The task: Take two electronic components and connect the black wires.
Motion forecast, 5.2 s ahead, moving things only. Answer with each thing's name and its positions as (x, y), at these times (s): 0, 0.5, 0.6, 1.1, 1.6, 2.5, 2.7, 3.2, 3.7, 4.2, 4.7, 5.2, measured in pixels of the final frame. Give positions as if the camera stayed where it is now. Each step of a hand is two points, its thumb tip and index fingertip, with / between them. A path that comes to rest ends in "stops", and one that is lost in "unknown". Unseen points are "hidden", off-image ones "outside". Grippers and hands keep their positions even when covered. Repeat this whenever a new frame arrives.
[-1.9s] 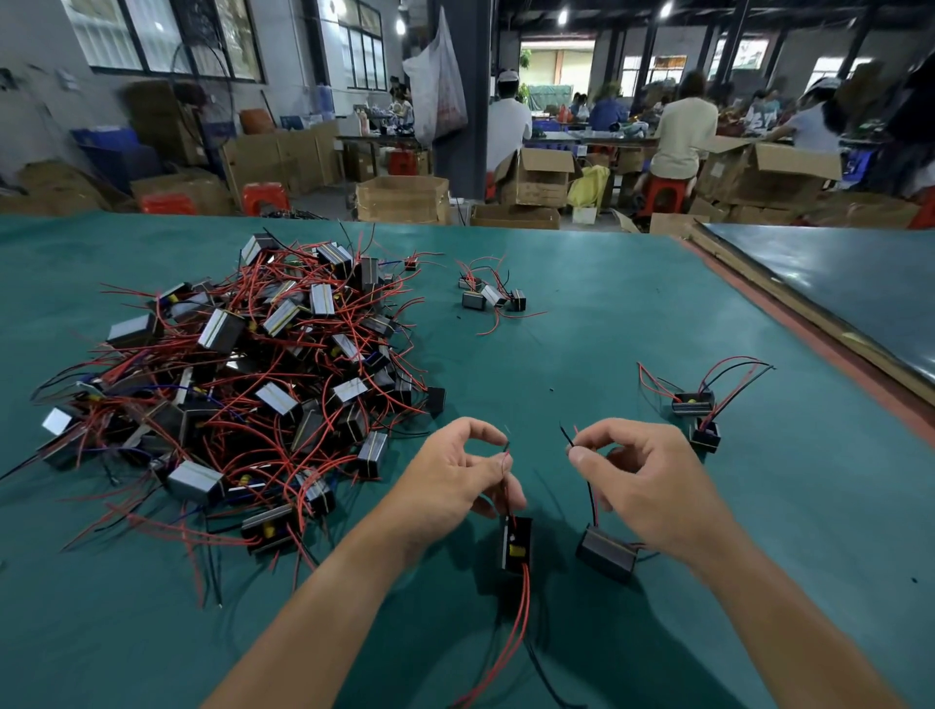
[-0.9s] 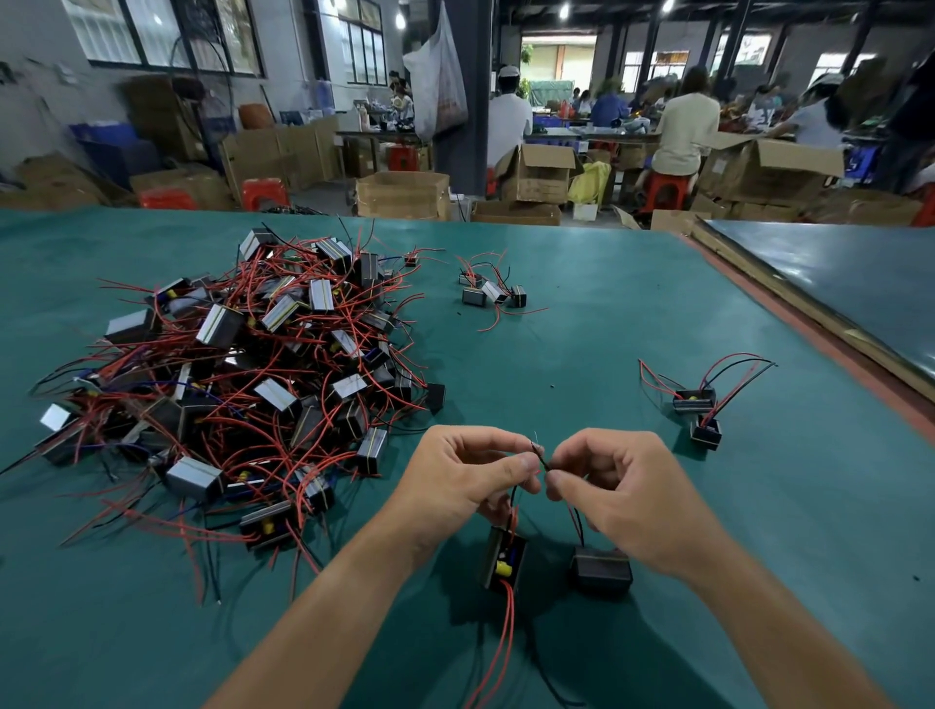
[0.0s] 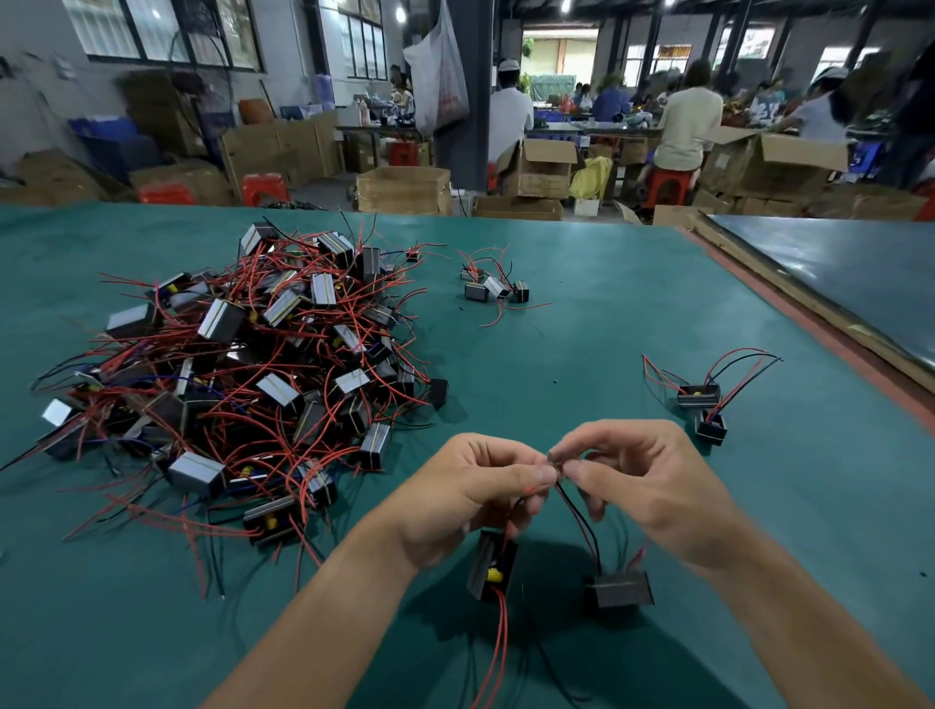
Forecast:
black component with red and black wires: (492, 566) (491, 577) (488, 577) (479, 577) (481, 572) (482, 566) (479, 563) (476, 564) (488, 565) (481, 568) (473, 567) (475, 560)
black component with red and black wires: (618, 591) (620, 603) stops
left hand: (559, 480)/(554, 499) (558, 494)/(560, 505) (554, 503)/(559, 510) (555, 510)/(558, 515) (553, 509)/(558, 512) (556, 492)/(553, 498) (551, 493)/(552, 501) (560, 504)/(561, 507) (557, 493)/(554, 500) (557, 496)/(556, 503) (561, 512)/(553, 512) (562, 492)/(564, 500)
right hand: (561, 469)/(549, 465) (561, 487)/(564, 487) (556, 495)/(553, 491) (556, 488)/(549, 491) (556, 483)/(568, 499) (560, 474)/(567, 480) (559, 477)/(565, 483) (557, 484)/(570, 501) (569, 475)/(575, 490) (566, 495)/(562, 492) (553, 507)/(559, 500) (562, 476)/(580, 500)

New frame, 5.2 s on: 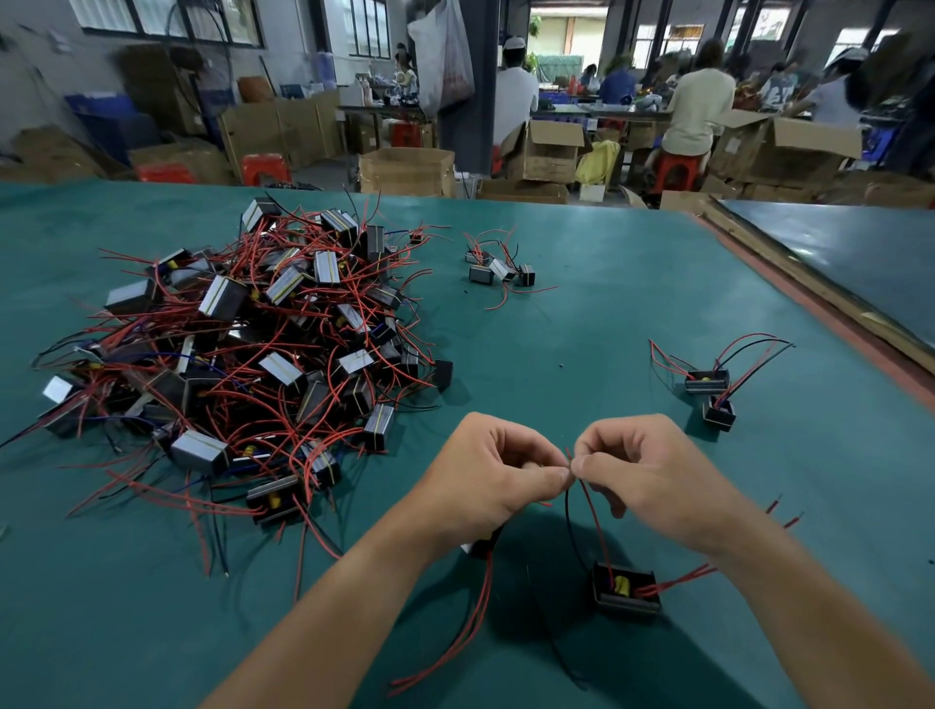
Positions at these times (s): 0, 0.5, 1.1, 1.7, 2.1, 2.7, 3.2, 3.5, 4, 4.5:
black component with red and black wires: (479, 542) (484, 546) (478, 543) (476, 547) (476, 541) (470, 535) (481, 525) (479, 539) (480, 536) (498, 514)
black component with red and black wires: (625, 591) (626, 590) (623, 590) (623, 590) (623, 590) (619, 581) (623, 568) (624, 556) (621, 563) (620, 567)
left hand: (568, 476)/(571, 484) (566, 481)/(561, 490) (568, 480)/(568, 486) (561, 481)/(560, 490) (574, 482)/(566, 484) (551, 449)/(546, 465) (540, 419)/(528, 449) (527, 475)/(545, 461) (539, 465)/(553, 458) (541, 437)/(544, 440)
right hand: (568, 460)/(586, 484) (568, 471)/(557, 471) (573, 479)/(582, 494) (556, 473)/(565, 476) (567, 462)/(579, 483) (553, 488)/(547, 467) (578, 436)/(573, 431) (586, 421)/(584, 434) (581, 432)/(575, 433) (566, 447)/(565, 442)

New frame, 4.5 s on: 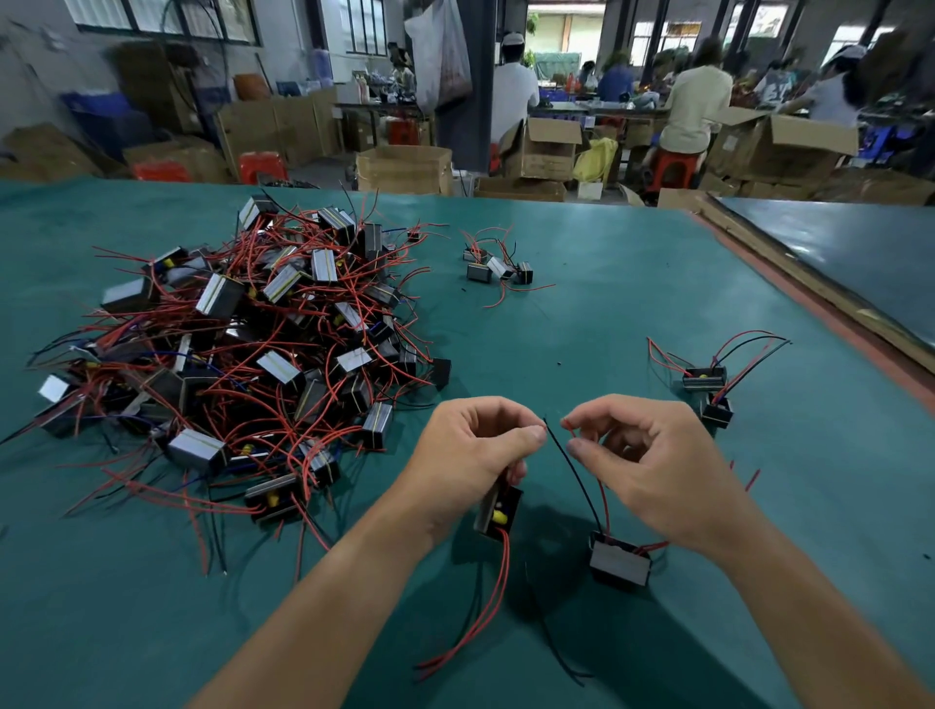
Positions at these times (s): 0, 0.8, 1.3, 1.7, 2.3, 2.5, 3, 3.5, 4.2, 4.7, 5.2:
black component with red and black wires: (498, 510) (504, 517) (505, 516) (504, 515) (496, 536) (493, 539) (505, 535) (516, 531) (507, 528) (500, 526) (494, 535)
black component with red and black wires: (619, 563) (620, 565) (620, 566) (618, 566) (622, 577) (623, 579) stops
left hand: (541, 434)/(543, 437) (541, 435)/(554, 437) (556, 449)/(564, 443) (552, 447)/(562, 444) (560, 476)/(562, 480) (559, 480)/(560, 484) (564, 463)/(568, 469) (569, 454)/(567, 460) (566, 454)/(570, 467) (559, 451)/(562, 457) (561, 459)/(563, 470)
right hand: (565, 443)/(564, 439) (554, 451)/(559, 459) (549, 456)/(575, 465) (569, 445)/(569, 449) (562, 464)/(543, 450) (559, 467)/(544, 457) (565, 447)/(577, 473) (572, 443)/(571, 456) (571, 441)/(583, 469) (560, 453)/(572, 463) (567, 449)/(579, 469)

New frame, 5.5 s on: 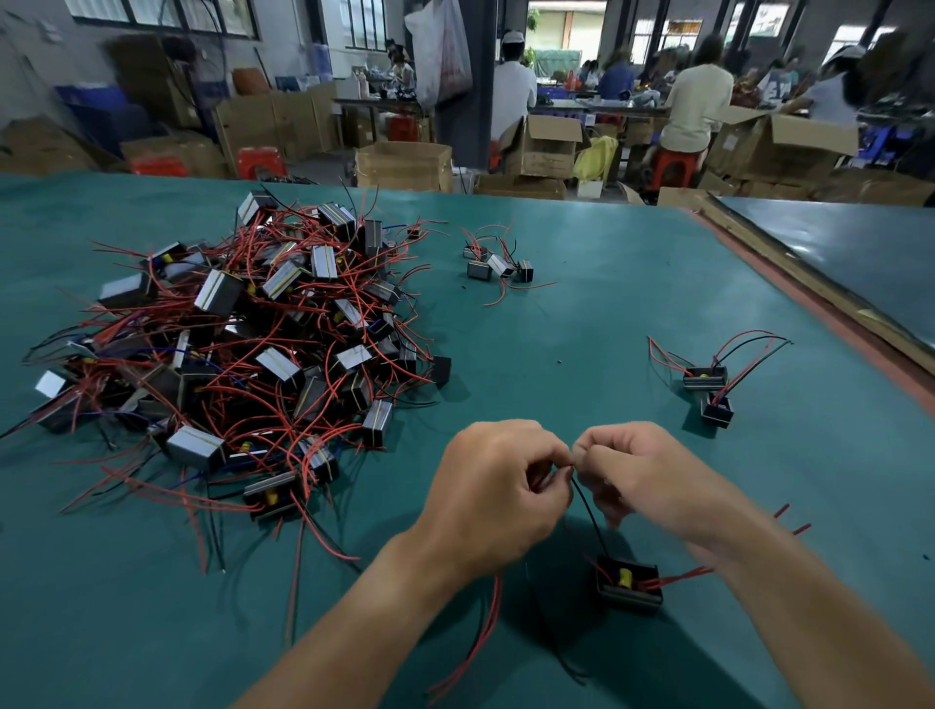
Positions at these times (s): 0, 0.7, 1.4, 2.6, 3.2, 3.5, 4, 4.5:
black component with red and black wires: (497, 535) (505, 539) (509, 549) (511, 551) (641, 412) stops
black component with red and black wires: (628, 583) (630, 587) (635, 588) (642, 600) (672, 437) (684, 372) stops
black component with red and black wires: hidden hidden hidden hidden hidden hidden (516, 490) (543, 504)
left hand: (563, 464)/(565, 470) (564, 461)/(565, 469) (559, 463)/(561, 479) (569, 472)/(571, 473) (404, 367)/(363, 323) (392, 425)/(349, 346) (515, 468)/(517, 411) (493, 425)/(509, 399)
right hand: (579, 458)/(583, 480) (567, 452)/(568, 463) (561, 463)/(572, 476) (575, 461)/(585, 474) (634, 409)/(631, 393) (580, 450)/(582, 457) (568, 456)/(570, 451) (528, 539)/(517, 433)

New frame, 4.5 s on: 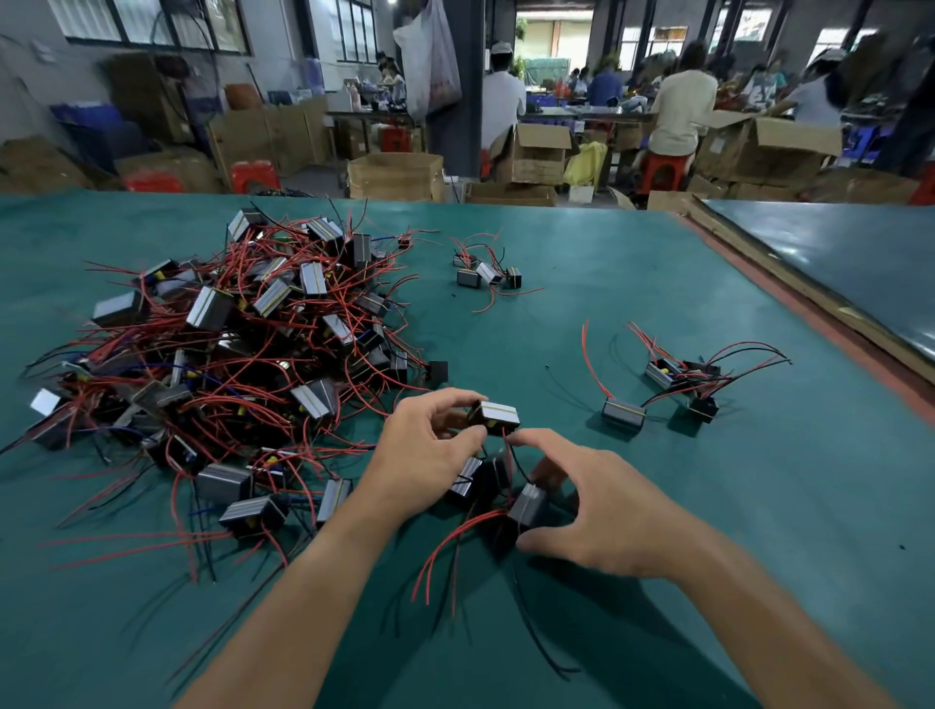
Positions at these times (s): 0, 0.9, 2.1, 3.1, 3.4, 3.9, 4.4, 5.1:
black component with red and black wires: (527, 506) (619, 418) (548, 489) (580, 447) (576, 467) (578, 489) stops
black component with red and black wires: (501, 468) (493, 450) hidden (474, 427) (480, 444) (490, 470) (490, 467) (486, 494)
black component with red and black wires: (494, 418) (429, 398) (433, 407) stops
ribbed grey component with wires: (466, 478) hidden (390, 448) stops
left hand: (479, 430)/(493, 404) (425, 414)/(419, 377) (536, 513)/(514, 500) (470, 386)/(480, 362) (494, 448)/(496, 425) (487, 455)/(481, 448) (470, 467)/(509, 412) (501, 423)/(500, 440)
right hand: (513, 541)/(501, 437) (564, 418)/(588, 404) (555, 473)/(560, 449) (585, 424)/(588, 414) (581, 426)/(586, 407) (573, 445)/(576, 432) (567, 447)/(572, 430) (565, 430)/(570, 441)

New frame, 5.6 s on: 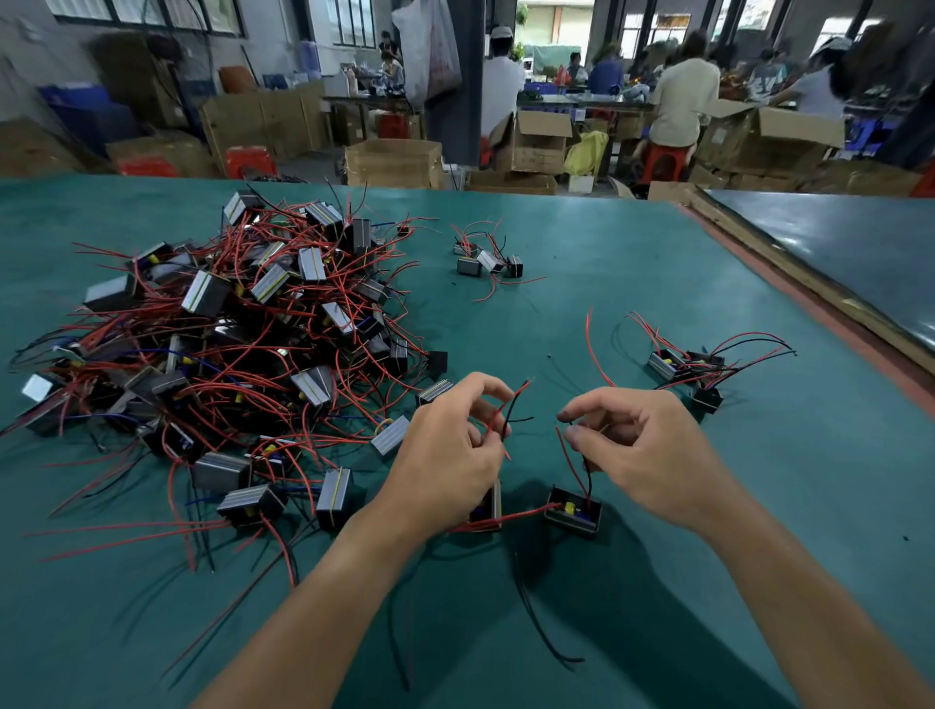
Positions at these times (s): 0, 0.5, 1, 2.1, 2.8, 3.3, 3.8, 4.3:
black component with red and black wires: (573, 512) (569, 522) (569, 521) (563, 513) (557, 537) (561, 531) stops
black component with red and black wires: (485, 506) (461, 520) hidden hidden (473, 523) (473, 522) stops
left hand: (492, 431)/(514, 403) (546, 466)/(499, 414) (554, 481)/(525, 393) (526, 423)/(540, 431) (546, 453)/(537, 447) (559, 459)/(543, 454) (563, 464)/(554, 423) (533, 428)/(525, 421)
right hand: (562, 429)/(559, 420) (554, 443)/(553, 436) (555, 441)/(552, 432) (577, 414)/(576, 417) (560, 441)/(562, 447) (560, 438)/(559, 444) (554, 443)/(551, 440) (554, 444)/(556, 439)

